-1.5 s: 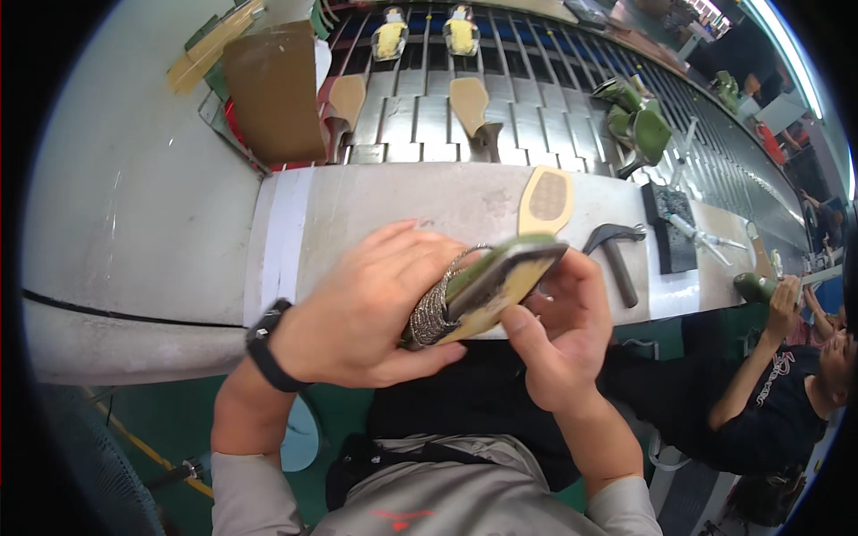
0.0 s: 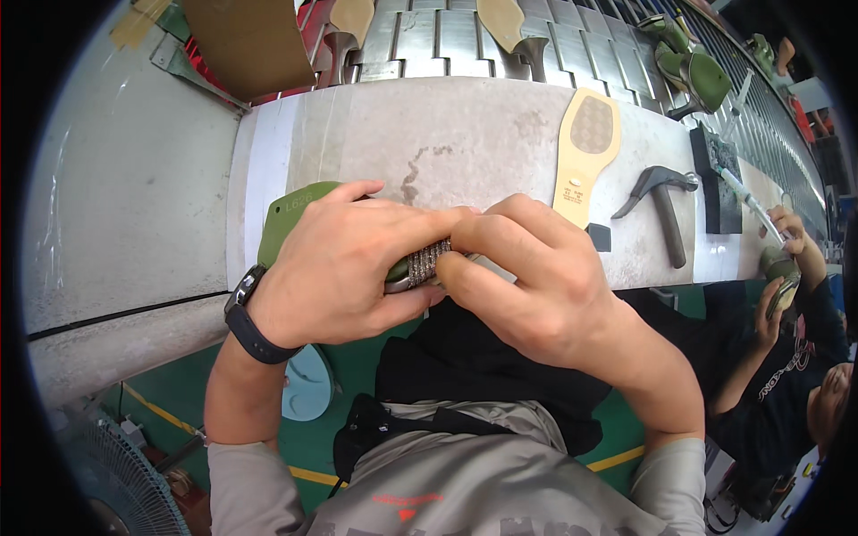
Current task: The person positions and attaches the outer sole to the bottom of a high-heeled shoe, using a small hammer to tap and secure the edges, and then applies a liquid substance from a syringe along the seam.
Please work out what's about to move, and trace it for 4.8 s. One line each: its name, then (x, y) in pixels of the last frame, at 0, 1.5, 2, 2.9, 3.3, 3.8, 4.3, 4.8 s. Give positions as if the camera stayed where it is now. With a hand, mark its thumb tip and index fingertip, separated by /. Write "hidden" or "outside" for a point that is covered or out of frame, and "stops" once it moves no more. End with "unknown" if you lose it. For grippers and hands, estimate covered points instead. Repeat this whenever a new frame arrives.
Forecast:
shoe upper on green last: (382, 248) (392, 258) (396, 252) (428, 231) (436, 209) (429, 107) (548, 124) (674, 220)
tan outer sole with metallic heel: (585, 161) (585, 161) (585, 161) (598, 159) (594, 158) (595, 170) (557, 328) (631, 350)
left hand: (424, 287)/(466, 209) (427, 290)/(452, 234) (431, 290)/(457, 240) (454, 224)/(439, 188) (462, 232)/(443, 163) (403, 67)/(421, 43) (527, 130)/(503, 35) (747, 199)/(706, 138)
right hand: (469, 284)/(467, 260) (455, 270)/(453, 272) (455, 264)/(457, 271) (566, 190)/(563, 203) (560, 185)/(564, 215) (581, 232)/(601, 213) (567, 346)/(561, 321) (602, 389)/(562, 339)

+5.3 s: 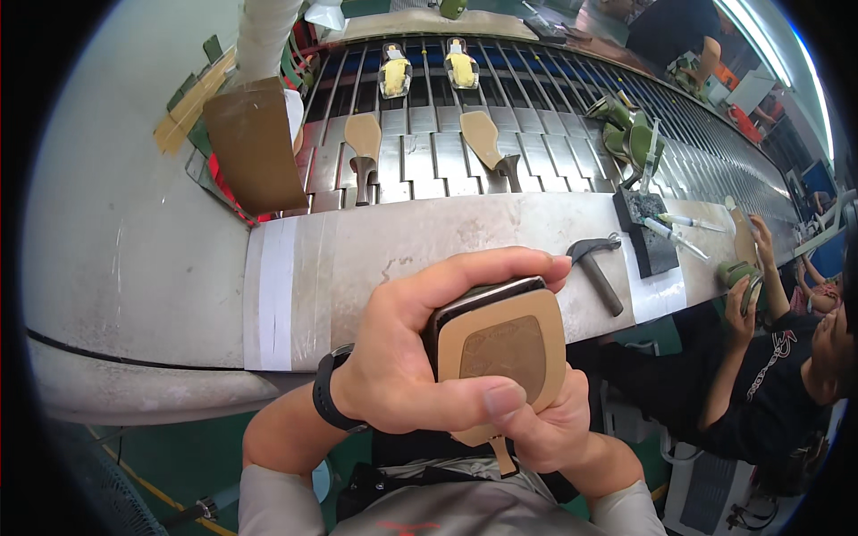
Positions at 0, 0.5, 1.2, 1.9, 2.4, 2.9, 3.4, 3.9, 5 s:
shoe upper on green last: (463, 306) (464, 314) (470, 298) (504, 299) (506, 286) (469, 347) (447, 338) (454, 292) (468, 254)
tan outer sole with metallic heel: (499, 368) (501, 372) (530, 346) (564, 306) (567, 302) (456, 400) (400, 383) (493, 262) (417, 268)
left hand: (515, 402)/(532, 251) (518, 392)/(536, 263) (522, 315)/(552, 229) (523, 183)/(569, 176) (547, 297)/(560, 181) (417, 372)/(452, 316) (424, 343)/(381, 318) (484, 132)/(502, 113) (388, 157)/(429, 116)
right hand: (487, 395)/(469, 399) (488, 400)/(467, 397) (527, 367)/(493, 354) (565, 302)/(528, 297) (567, 300)/(536, 296) (466, 417)/(488, 423) (425, 419)/(452, 424) (523, 265)/(492, 294) (432, 300)/(447, 334)

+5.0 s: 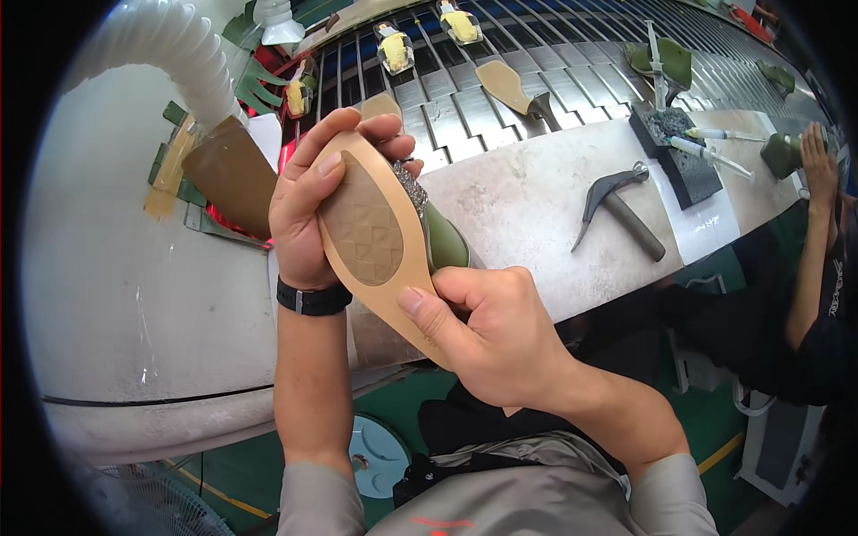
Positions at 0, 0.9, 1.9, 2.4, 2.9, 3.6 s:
shoe upper on green last: (436, 234) (451, 298) (425, 289) (445, 281) (469, 283) (465, 290)
tan outer sole with metallic heel: (389, 261) (480, 286) (446, 281) (477, 287) (505, 271) (504, 270)
left hand: (322, 162)/(351, 104) (382, 169)/(446, 180) (353, 199)/(464, 204) (451, 174)/(468, 186) (464, 154)/(484, 177) (465, 161)/(473, 175)
right hand: (408, 293)/(439, 323) (538, 347)/(542, 309) (449, 271)/(453, 238) (462, 223)/(470, 203) (481, 202)/(512, 201) (460, 226)/(476, 222)

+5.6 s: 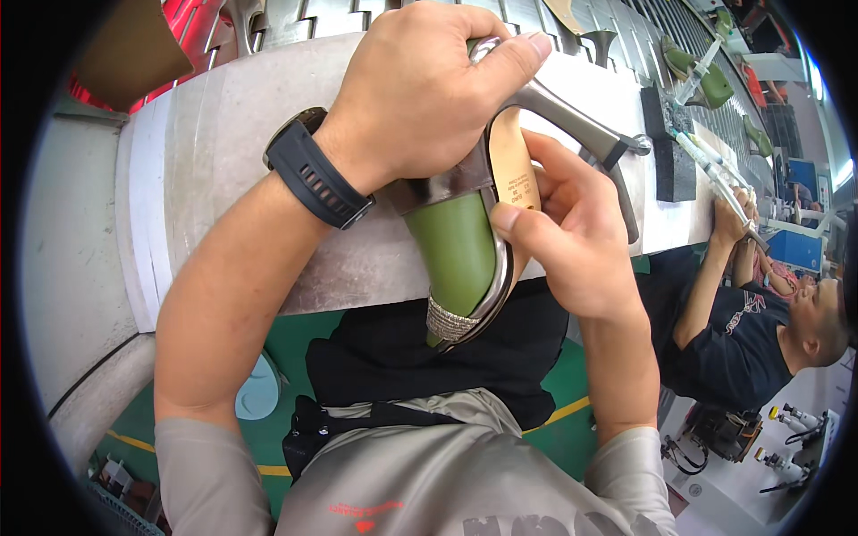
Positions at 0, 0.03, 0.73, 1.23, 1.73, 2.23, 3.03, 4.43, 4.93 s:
shoe upper on green last: (449, 221) (451, 221) (379, 156) (373, 154) (389, 149) (403, 156) (417, 165) (439, 181) (458, 178)
tan outer sole with metallic heel: (516, 188) (517, 188) (415, 216) (389, 212) (400, 206) (400, 215) (420, 236) (462, 226) (471, 231)
small dark hammer: (617, 167) (617, 167) (617, 167) (617, 167) (617, 167) (617, 167) (617, 167) (614, 142) (576, 245)
left hand: (554, 44)/(519, 64) (554, 44)/(518, 63) (395, 285)/(339, 171) (385, 272)/(355, 165) (370, 269)/(372, 143) (366, 270)/(394, 154) (426, 297)/(413, 178) (443, 238)/(445, 105) (487, 196)/(492, 99)
right hand: (498, 206)/(490, 136) (497, 203)/(488, 138) (442, 202)/(430, 95) (395, 226)/(385, 119) (412, 200)/(406, 106) (415, 217)/(404, 119) (449, 217)/(440, 110) (611, 157)/(632, 132) (560, 208)/(575, 174)

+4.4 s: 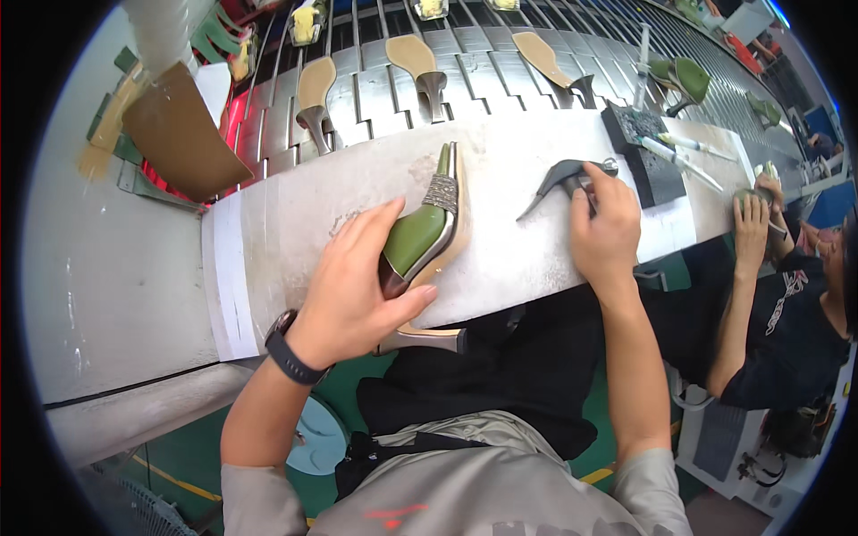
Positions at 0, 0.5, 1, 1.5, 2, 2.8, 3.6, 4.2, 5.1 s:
shoe upper on green last: (413, 244) (422, 239) (433, 240) (431, 238) (438, 242) (429, 243) (402, 270) (399, 270) (411, 264)
tan outer sole with metallic heel: (436, 272) (440, 274) (467, 250) (472, 232) (470, 194) (460, 241) (401, 311) (402, 300) (418, 299)
small dark hammer: (570, 174) (544, 272) (568, 198) (559, 169) (556, 217) (521, 321) (441, 376) (409, 394) (464, 368)
left hand: (427, 284)/(405, 191) (443, 247)/(440, 177) (462, 247)/(457, 189) (451, 250)/(450, 192) (438, 208)/(453, 188) (444, 202)/(432, 227) (389, 238)/(395, 230) stops
right hand: (574, 188)/(586, 158) (525, 245)/(531, 213) (530, 196)/(513, 176) (524, 186)/(498, 165) (505, 241)/(488, 204) (469, 323)/(471, 275) (410, 359)/(409, 323) (387, 362)/(377, 333) (417, 353)/(413, 319)

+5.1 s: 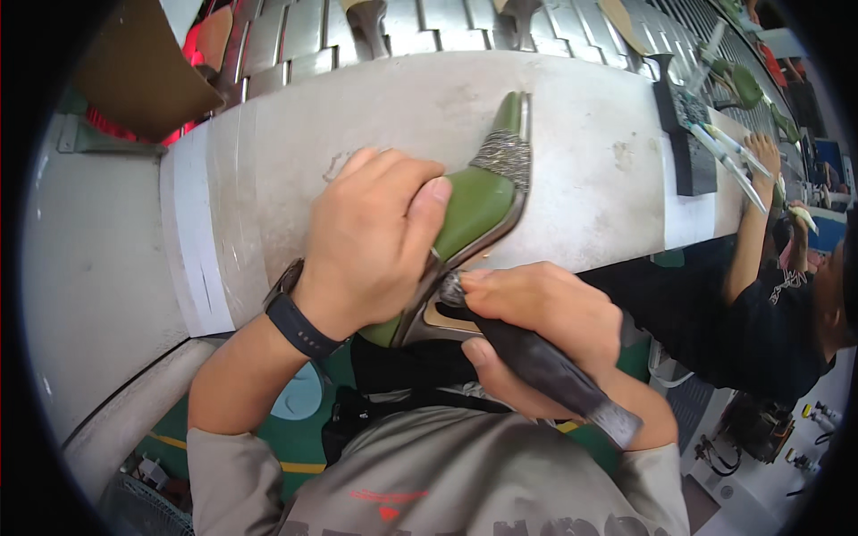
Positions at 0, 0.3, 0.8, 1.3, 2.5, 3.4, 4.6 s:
shoe upper on green last: (463, 221) (478, 209) (490, 199) (468, 214) (514, 161) (376, 245) (380, 255)
tan outer sole with metallic heel: (469, 265) (497, 240) (516, 214) (495, 220) (653, 145) (447, 244) (442, 240)
small dark hammer: (536, 359) (645, 263) (636, 172) (673, 161) (747, 479) (553, 372) (586, 347)
left hand: (432, 183)/(433, 171) (508, 246)/(483, 107) (501, 244)/(484, 112) (485, 241)/(472, 109) (643, 213)/(711, 49) (466, 335)/(414, 305) (433, 330)/(434, 326)
right hand: (473, 335)/(479, 299) (606, 264)/(605, 213) (580, 177)/(568, 146) (657, 143)/(617, 128) (659, 497)/(757, 381) (524, 368)/(512, 326) (517, 381)/(509, 321)

